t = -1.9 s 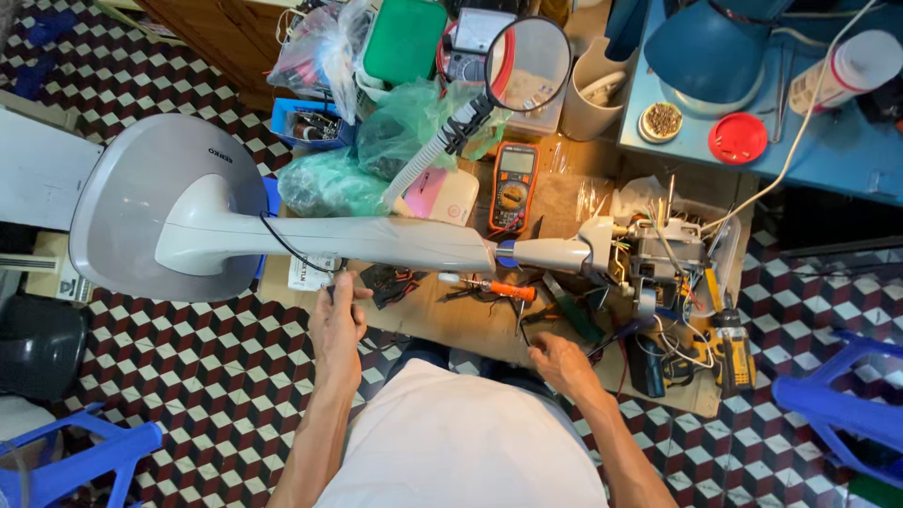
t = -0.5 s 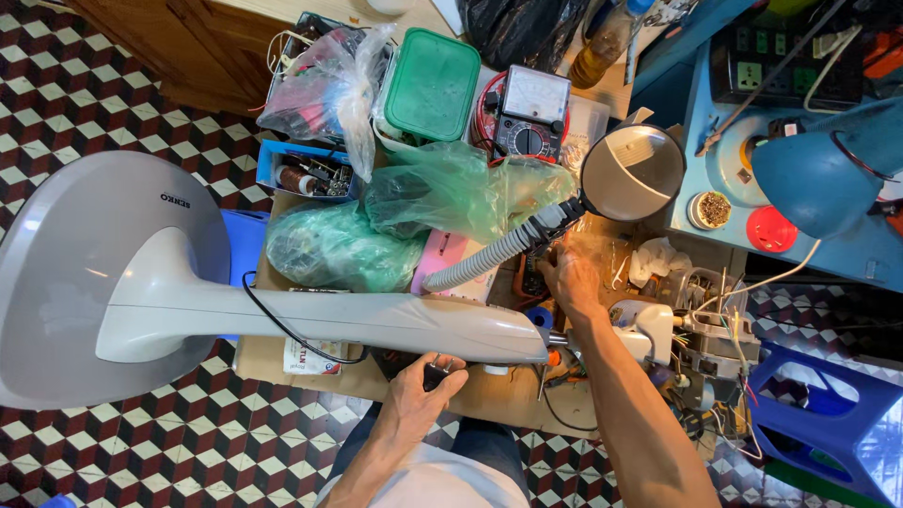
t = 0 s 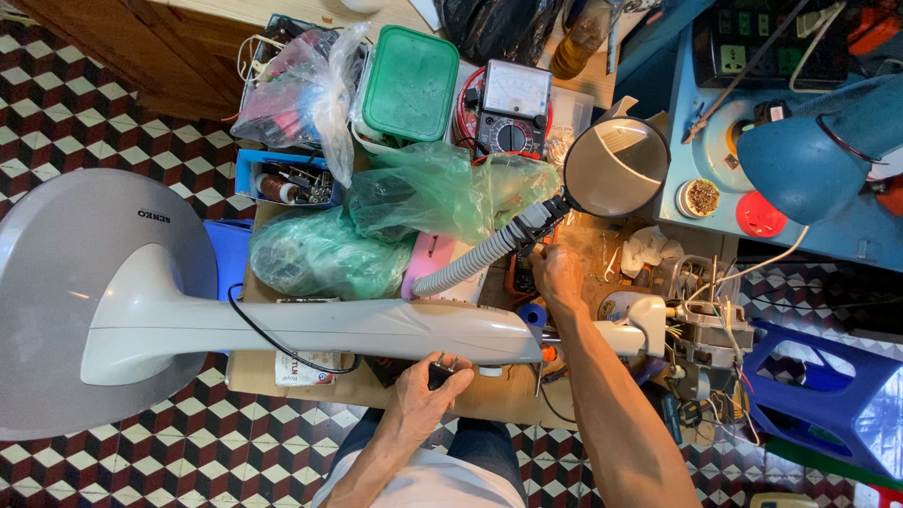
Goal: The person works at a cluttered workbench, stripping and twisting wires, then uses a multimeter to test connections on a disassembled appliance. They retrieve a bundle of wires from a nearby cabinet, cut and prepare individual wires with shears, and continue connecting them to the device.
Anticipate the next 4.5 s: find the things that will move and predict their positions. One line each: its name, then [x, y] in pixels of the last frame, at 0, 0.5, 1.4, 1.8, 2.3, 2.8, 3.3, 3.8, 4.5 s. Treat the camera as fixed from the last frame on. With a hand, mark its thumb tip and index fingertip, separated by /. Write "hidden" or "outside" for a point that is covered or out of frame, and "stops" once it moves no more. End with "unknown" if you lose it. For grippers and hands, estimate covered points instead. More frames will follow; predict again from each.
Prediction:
black power plug with cord: [440, 374] [446, 374] [457, 393] [445, 397] [439, 371] [444, 366] [448, 361] [429, 354] hidden
orange-handled tool: [547, 353] [547, 353] [547, 353] [547, 353] [547, 353] [547, 353] [547, 353] [523, 354] [591, 364]
left hand: [467, 375]/[466, 374] [472, 375]/[469, 375] [479, 385]/[472, 382] [467, 392]/[457, 388] [453, 371]/[445, 368] [477, 347]/[464, 322] [469, 358]/[457, 352] [452, 351]/[437, 345] [464, 344]/[459, 353]
right hand: [530, 255]/[538, 261] [527, 259]/[538, 256] [528, 244]/[526, 240] [526, 252]/[525, 240] [522, 385]/[516, 407] [482, 426]/[477, 416] [500, 445]/[494, 436] [507, 365]/[506, 332] [593, 368]/[592, 350]

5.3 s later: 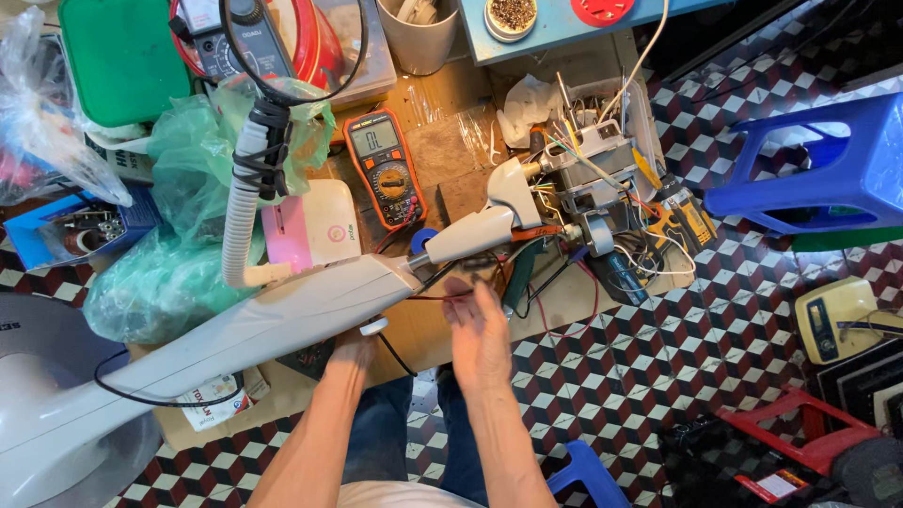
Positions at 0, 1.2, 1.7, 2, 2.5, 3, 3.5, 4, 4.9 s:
black power plug with cord: hidden hidden hidden [439, 331] [435, 324] [431, 317] [485, 277] stops
red multimeter probe: [468, 292] [530, 374] [515, 305] [504, 334] [690, 334] [647, 318] [620, 296] [562, 280] [538, 296]
black multimeter probe: hidden [511, 367] [484, 306] [474, 323] [667, 334] [625, 326] [596, 323] [534, 280] [520, 305]
left hand: [350, 288]/[354, 286] [385, 273]/[376, 273] [427, 311]/[441, 328] [430, 296]/[449, 306] [404, 277]/[406, 290] [445, 316]/[446, 297] [504, 278]/[508, 262] [496, 273]/[509, 258] [505, 275]/[510, 282]
right hand: [483, 285]/[470, 277] [589, 404]/[545, 334] [492, 296]/[473, 267] [481, 329]/[464, 299] [679, 342]/[647, 315] [631, 328]/[613, 316] [602, 307]/[586, 314] [548, 291]/[534, 281] [532, 305]/[517, 303]

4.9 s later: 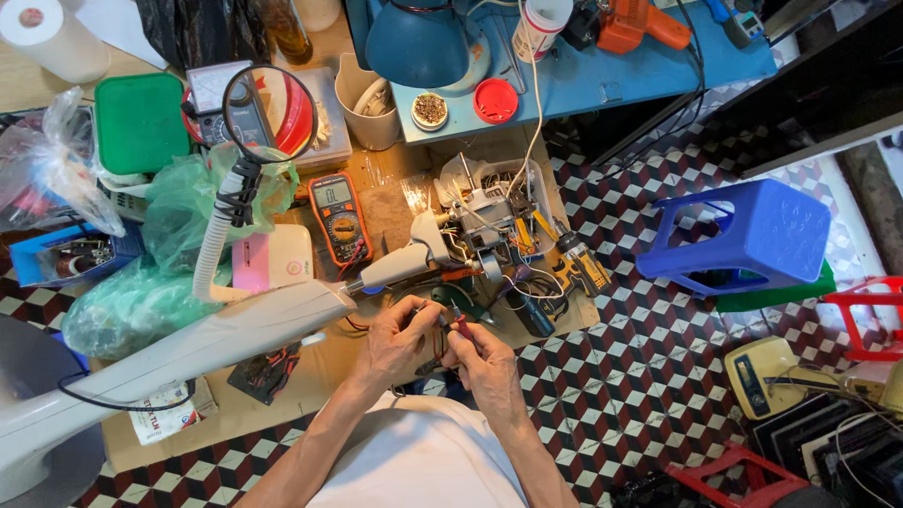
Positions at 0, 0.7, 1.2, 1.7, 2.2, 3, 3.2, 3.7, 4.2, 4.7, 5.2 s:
black power plug with cord: [419, 312] [400, 296] [341, 289] [343, 288] [342, 290] [341, 288] [339, 288] [361, 290] [367, 289] [383, 289] [385, 294]
red multimeter probe: [461, 329] [488, 298] [478, 239] [477, 237] [474, 238] [474, 236] [474, 235] [473, 236] [448, 277] [440, 305] [433, 306]
black multimeter probe: [446, 336] [443, 321] [391, 306] [389, 305] [386, 305] [381, 305] [380, 305] [409, 303] [412, 305] [412, 292] [409, 298]
left hand: [434, 309]/[440, 317] [412, 289]/[420, 296] [352, 282]/[361, 287] [347, 281]/[357, 284] [345, 281]/[357, 286] [344, 280]/[355, 286] [344, 279]/[356, 286] [380, 278]/[388, 288] [382, 279]/[392, 291] [384, 282]/[390, 272] [379, 274]/[392, 282]
right hand: [455, 335]/[445, 335] [478, 306]/[477, 285] [464, 240]/[465, 220] [466, 234]/[466, 221] [465, 235]/[466, 223] [468, 234]/[465, 224] [468, 234]/[465, 225] [466, 234]/[463, 223] [457, 269]/[453, 258] [421, 310]/[420, 301] [414, 314]/[411, 308]

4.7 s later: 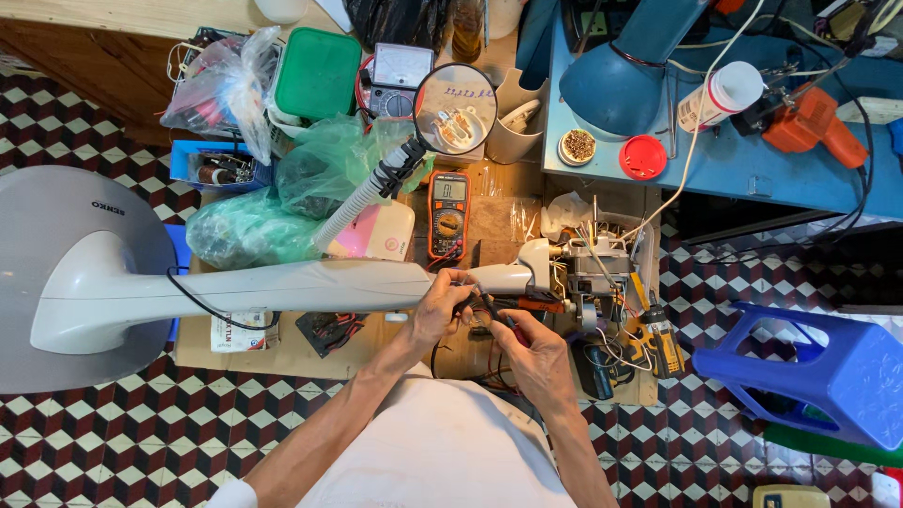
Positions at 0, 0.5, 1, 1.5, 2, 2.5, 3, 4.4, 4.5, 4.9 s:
black power plug with cord: [461, 292] [462, 298] [433, 287] [435, 289] [437, 290] [436, 291] [435, 292] [434, 291] [434, 291] [452, 299]
red multimeter probe: [514, 329] [506, 327] [571, 275] [570, 271] [569, 273] [568, 272] [567, 271] [568, 269] [569, 269] [490, 322]
black multimeter probe: [490, 306] [485, 311] [466, 310] [466, 309] [465, 312] [462, 311] [462, 312] [462, 314] [462, 314] [473, 306]
left hand: [466, 286]/[473, 280] [464, 278]/[472, 290] [434, 268]/[440, 277] [436, 270]/[443, 281] [436, 270]/[443, 284] [436, 270]/[443, 285] [436, 270]/[442, 285] [436, 270]/[443, 285] [437, 270]/[444, 285] [454, 279]/[459, 293]
right hand: [496, 328]/[495, 318] [487, 328]/[483, 321] [558, 277]/[569, 259] [561, 270]/[564, 258] [562, 268]/[562, 257] [563, 268]/[563, 258] [562, 267]/[561, 256] [561, 266]/[562, 254] [562, 264]/[563, 253] [478, 325]/[479, 314]

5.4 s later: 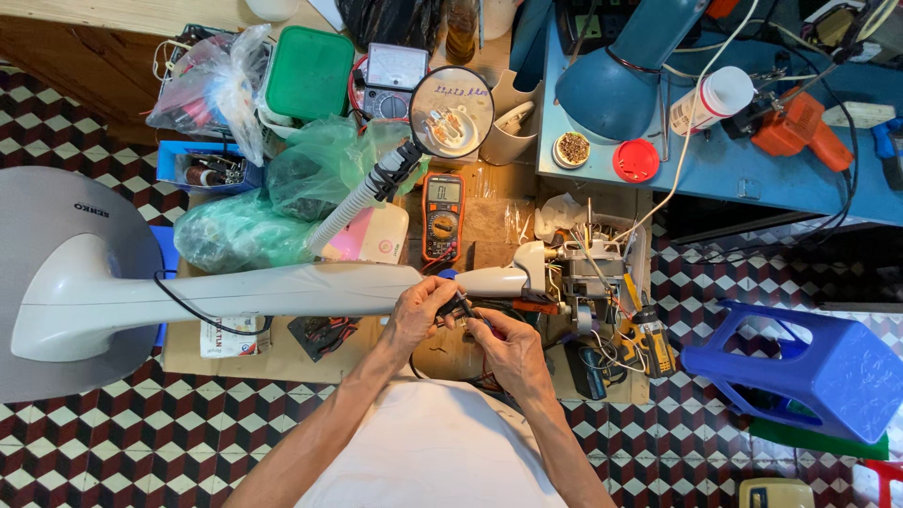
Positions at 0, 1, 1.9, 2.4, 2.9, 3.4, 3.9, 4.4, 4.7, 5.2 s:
black power plug with cord: [449, 305] [432, 293] [430, 292] [429, 292] [428, 292] [427, 290] [441, 335] [423, 339] [419, 343] [405, 331]
red multimeter probe: [488, 326] [563, 275] [560, 272] [560, 270] [559, 271] [560, 275] [495, 372] [492, 340] [493, 339] [480, 335]
black multimeter probe: [470, 309] [463, 311] [461, 311] [460, 310] [459, 311] [458, 309] [482, 356] [489, 332] [490, 331] [467, 332]
left hand: [451, 284]/[459, 295] [432, 273]/[442, 286] [431, 271]/[439, 286] [431, 270]/[440, 287] [430, 271]/[438, 287] [429, 270]/[437, 285] [451, 316]/[448, 331] [435, 348]/[428, 343] [431, 354]/[426, 349] [409, 307]/[419, 317]
right hand: [472, 324]/[466, 313] [558, 270]/[557, 259] [557, 271]/[554, 259] [556, 272]/[555, 258] [555, 273]/[553, 259] [559, 272]/[558, 257] [484, 376]/[486, 382] [484, 350]/[482, 356] [481, 342]/[479, 348] [471, 346]/[471, 340]

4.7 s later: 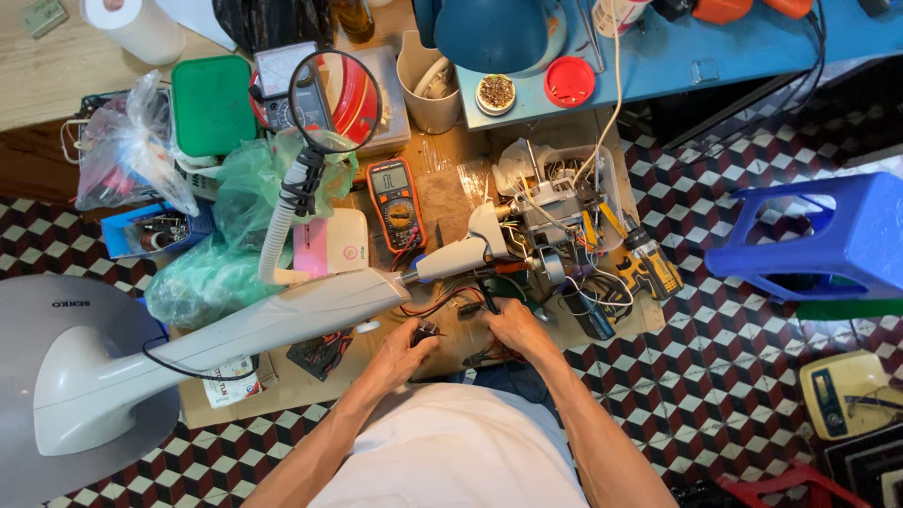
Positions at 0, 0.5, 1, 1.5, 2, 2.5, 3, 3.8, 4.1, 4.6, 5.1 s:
black power plug with cord: [423, 332] [410, 323] [403, 325] [394, 327] [383, 330] [383, 330] [383, 330] [383, 330] [383, 330] hidden hidden
red multimeter probe: [494, 306] [481, 306] [459, 292] hidden hidden hidden hidden hidden hidden hidden hidden
black multimeter probe: [488, 299] [467, 307] [473, 305] hidden hidden hidden hidden hidden hidden hidden hidden
left hand: [435, 339]/[432, 335] [406, 300]/[419, 306] [395, 323]/[398, 307] [474, 254]/[472, 245] [513, 209]/[520, 203] [515, 205]/[521, 204] [516, 211]/[518, 215] [474, 199]/[489, 232] [551, 248]/[546, 260] [702, 406]/[703, 420] outside
right hand: [483, 313]/[484, 318] [474, 320]/[474, 313] [477, 337]/[473, 315] [548, 198]/[549, 186] [530, 207]/[530, 205] [531, 203]/[530, 206] [538, 200]/[535, 201] [526, 190]/[518, 218] [560, 262]/[586, 227] [754, 433]/[804, 423] outside

